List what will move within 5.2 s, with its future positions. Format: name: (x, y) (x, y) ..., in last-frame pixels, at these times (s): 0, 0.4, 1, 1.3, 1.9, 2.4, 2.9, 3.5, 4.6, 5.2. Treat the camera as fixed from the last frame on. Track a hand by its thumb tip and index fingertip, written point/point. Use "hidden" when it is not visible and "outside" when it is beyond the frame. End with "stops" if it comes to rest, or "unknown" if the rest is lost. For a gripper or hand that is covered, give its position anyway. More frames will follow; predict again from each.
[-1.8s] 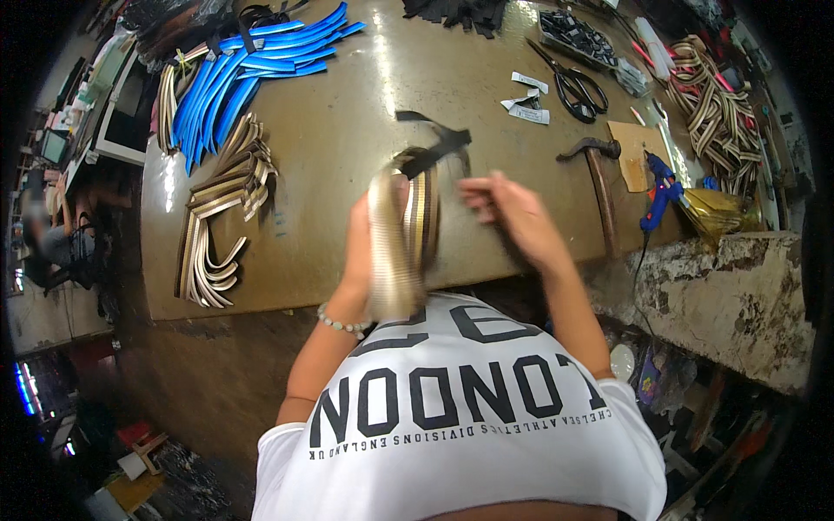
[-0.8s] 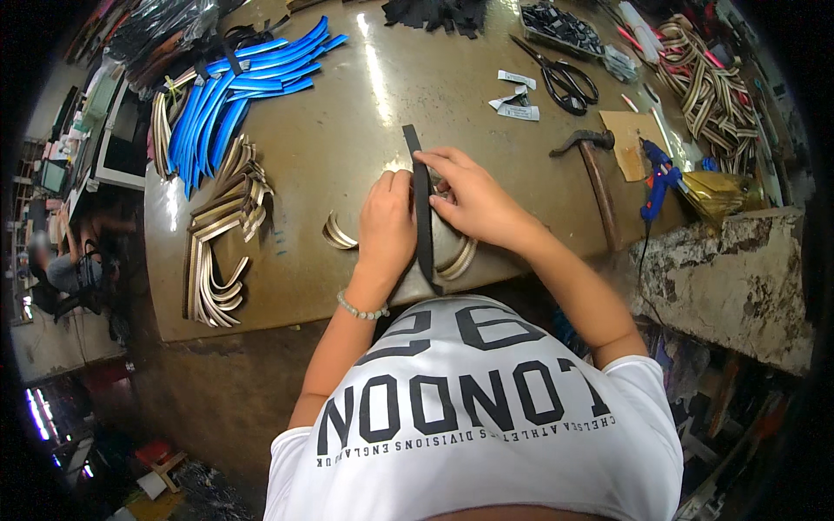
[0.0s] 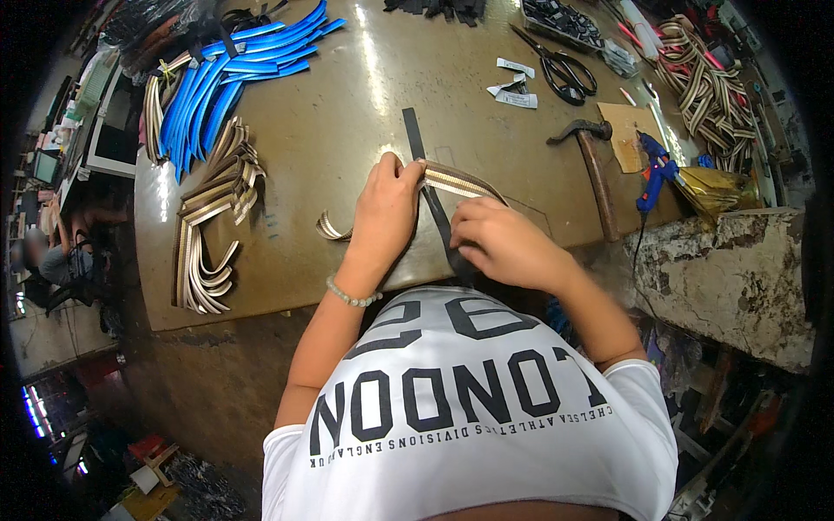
blue hot glue gun: (658, 168) (658, 168) (507, 134) (466, 141) (481, 161) (477, 161) (619, 130) (663, 170) stops
striped V-shaped strap with black strip attached: (425, 175) (424, 173) (412, 176) (416, 177) (420, 178) (419, 176) (418, 176) (417, 155) stops
small printed label: hidden hidden hidden hidden hidden hidden hidden (505, 94) (411, 179) (426, 200)
small printed label: hidden hidden hidden hidden hidden hidden hidden hidden (370, 155) (382, 218)
left hand: (415, 181)/(419, 164) (410, 194)/(420, 166) (367, 210)/(365, 187) (397, 208)/(404, 178) (401, 207)/(407, 181) (405, 206)/(409, 178) (410, 209)/(403, 181) (421, 210)/(396, 167) (387, 163)/(394, 171) (371, 195)/(379, 181)
right hand: (468, 240)/(457, 235) (632, 174)/(628, 192) (490, 154)/(502, 125) (453, 154)/(473, 127) (469, 175)/(486, 150) (463, 176)/(490, 149) (613, 137)/(614, 144) (518, 92)/(515, 81) (422, 225)/(418, 145) (439, 199)/(435, 195)

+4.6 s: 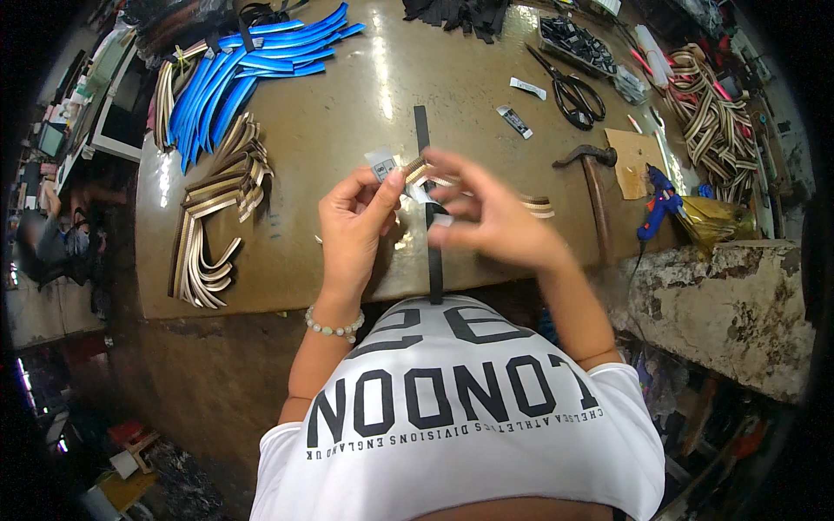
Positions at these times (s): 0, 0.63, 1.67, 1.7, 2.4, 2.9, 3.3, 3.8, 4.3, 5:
claw hammer with wooden handle: (594, 190) (594, 190) (594, 190) (594, 190) (594, 190) (594, 190) (594, 190) (594, 190) (594, 190) (594, 168)
striped V-shaped strap with black strip attached: (424, 167) (424, 167) (424, 167) (424, 167) (424, 167) (427, 169) (428, 169) (432, 181) stops
small printed label: (420, 193) (432, 214) (436, 219) (435, 221) (438, 224) (423, 171) (421, 172) (422, 183) stops
small printed label: (382, 165) (387, 228) (384, 262) (379, 232) hidden hidden hidden hidden hidden hidden
left hand: (398, 175)/(404, 183) (379, 205)/(386, 192) (397, 207)/(422, 209) (399, 208)/(422, 208) (427, 226)/(426, 222) (416, 175)/(404, 180) (418, 176)/(405, 170) (421, 187)/(417, 181) (432, 188)/(423, 174) (397, 175)/(406, 153)
right hand: (427, 239)/(428, 159) (445, 214)/(441, 210) (453, 220)/(447, 215) (452, 222)/(447, 217) (450, 223)/(442, 220) (427, 168)/(439, 171) (431, 165)/(446, 163) (441, 167)/(433, 155) (435, 162)/(436, 153) (581, 180)/(580, 188)

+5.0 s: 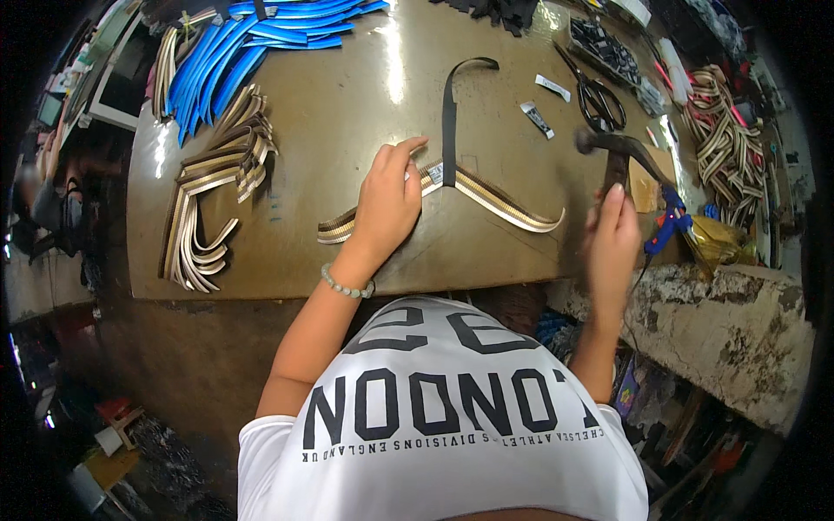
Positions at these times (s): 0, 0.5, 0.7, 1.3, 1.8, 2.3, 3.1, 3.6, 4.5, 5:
claw hammer with wooden handle: (615, 180) (486, 194) (597, 178) (615, 203) (606, 202) (603, 200) (604, 193) stops
blue hot glue gun: (672, 219) (672, 219) (672, 219) (672, 219) (672, 219) (672, 219) (672, 219) (672, 219) (515, 181) (487, 176)
striped V-shaped strap with black strip attached: (448, 172) (448, 173) (437, 177) outside (246, 23) stops
black fabric strip: hidden hidden hidden hidden hidden hidden (435, 149) (419, 163) stops
left hand: (411, 163)/(423, 141) (418, 160)/(422, 150) (422, 196)/(402, 179) outside outside outside (423, 261)/(410, 262) (415, 246)/(407, 228) (419, 271)/(421, 232) (419, 272)/(421, 233)
right hand: (600, 189)/(596, 196) (479, 200)/(499, 211) (588, 188)/(587, 193) (612, 198)/(620, 208) (599, 203)/(613, 214) (593, 201)/(608, 210) (436, 55)/(434, 57) (451, 56)/(476, 32) (509, 200)/(526, 159) (482, 192)/(495, 157)

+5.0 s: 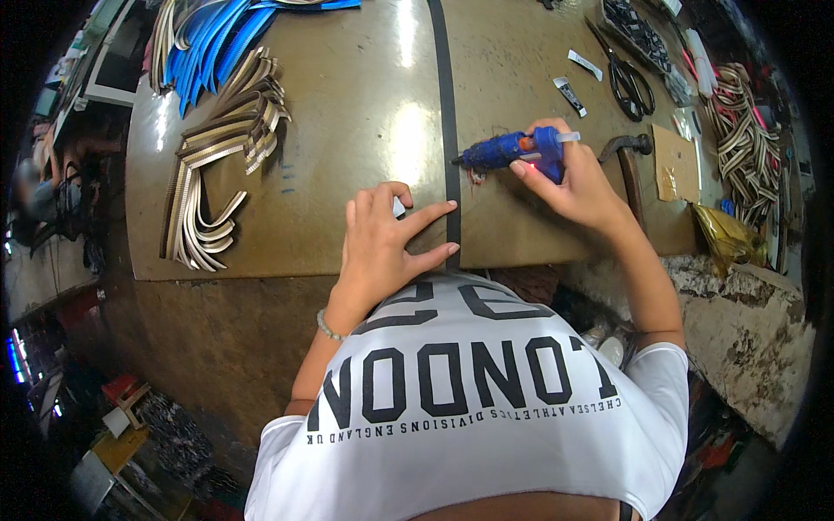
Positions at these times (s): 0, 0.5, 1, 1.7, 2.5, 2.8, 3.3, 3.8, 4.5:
blue hot glue gun: (521, 151) (591, 125) (686, 189) (688, 191) (688, 191) (688, 191) (686, 184) (531, 124) (563, 169)
striped V-shaped strap: hidden hidden (184, 169) (485, 161) (447, 147) stops
small printed label: (397, 207) (399, 205) (393, 200) (373, 186) hidden hidden hidden hidden hidden
left hand: (441, 247)/(446, 207) (445, 248)/(441, 197) (173, 180)/(164, 181) (461, 169)/(456, 145) (426, 154)/(405, 151) (427, 160)/(444, 144) (428, 167)/(448, 149) (430, 166)/(432, 145) (429, 166)/(432, 144)
right hand: (514, 168)/(528, 132) (589, 143)/(600, 102) (686, 202)/(678, 216) (508, 186)/(527, 131) (464, 159)/(457, 141) (476, 167)/(466, 148) (673, 171)/(695, 181) (512, 135)/(530, 112) (566, 170)/(573, 154)

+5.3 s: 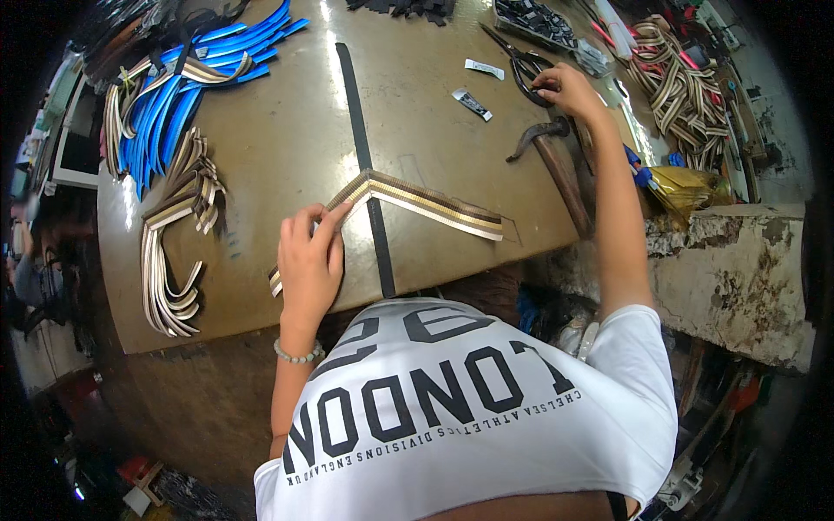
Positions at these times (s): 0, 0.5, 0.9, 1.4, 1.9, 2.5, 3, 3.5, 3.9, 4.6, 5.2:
claw hammer with wooden handle: (555, 165) (555, 165) (555, 165) (555, 165) (555, 165) (555, 165) (555, 165) (555, 165) (555, 165) (553, 164) (429, 212)
black fabric strip: (364, 159) (364, 159) (364, 159) (364, 159) (364, 159) (367, 182) (375, 178) (373, 178) (368, 172) (367, 165) (371, 154)
striped V-shaped strap: (369, 182) (368, 184) (368, 184) (366, 180) (377, 195) (381, 197) (384, 199) (384, 198) (384, 200) (385, 195) (386, 192)
small printed label: hidden (344, 248) (353, 203) (348, 191) (365, 205) (368, 206) (373, 204) stops
left hand: (335, 233)/(346, 204) (370, 229)/(371, 216) (343, 205)/(355, 211) (354, 198)/(341, 183) (370, 211)/(362, 198) (369, 213)/(364, 194) (373, 211)/(367, 195) (382, 207)/(369, 189) (379, 210)/(374, 182) (367, 216)/(362, 207) (354, 209)/(352, 196)
right hand: (538, 92)/(538, 83) (435, 207)/(422, 185) (439, 198)/(413, 174) (412, 208)/(415, 186) (422, 235)/(416, 211) (413, 281)/(398, 261) (395, 175)/(380, 169) (378, 172)/(378, 165) (413, 218)/(388, 196) (554, 160)/(582, 147) (426, 227)/(452, 222)

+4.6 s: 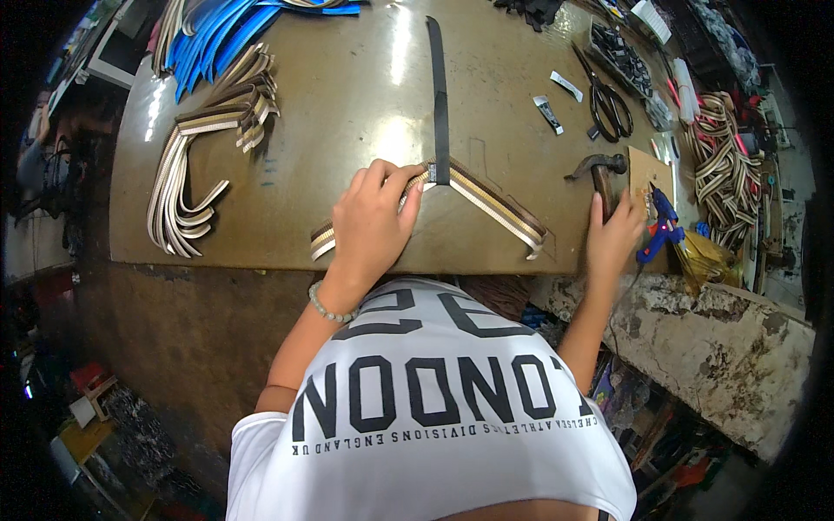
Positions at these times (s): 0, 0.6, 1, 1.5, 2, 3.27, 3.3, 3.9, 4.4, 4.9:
claw hammer with wooden handle: (603, 195) (502, 200) (605, 198) (622, 207) stops
black fabric strip: (442, 135) (446, 129) (453, 139) (469, 154) (479, 157) (468, 173) (465, 172) (473, 193) (478, 187) (480, 192)
striped V-shaped strap: (443, 171) (445, 169) (449, 174) (456, 195) (466, 203) (450, 166) stops
small printed label: (431, 173) (433, 172) (438, 176) (446, 195) (455, 207) hidden hidden hidden hidden hidden
left hand: (421, 185)/(417, 175) (410, 175)/(411, 161) (429, 191)/(412, 174) (443, 215)/(434, 203) (453, 224)/(439, 207) (435, 172)/(433, 159) (434, 172)/(433, 159) (435, 167)/(452, 142) (433, 177)/(453, 161) (439, 176)/(452, 159)
right hand: (603, 192)/(630, 189) (480, 215)/(502, 218) (600, 209)/(610, 205) (544, 177)/(534, 170) (598, 203)/(577, 191) (456, 169)/(450, 130) (455, 167)/(453, 128) (464, 208)/(454, 199) (586, 240)/(583, 232) (462, 216)/(455, 198)

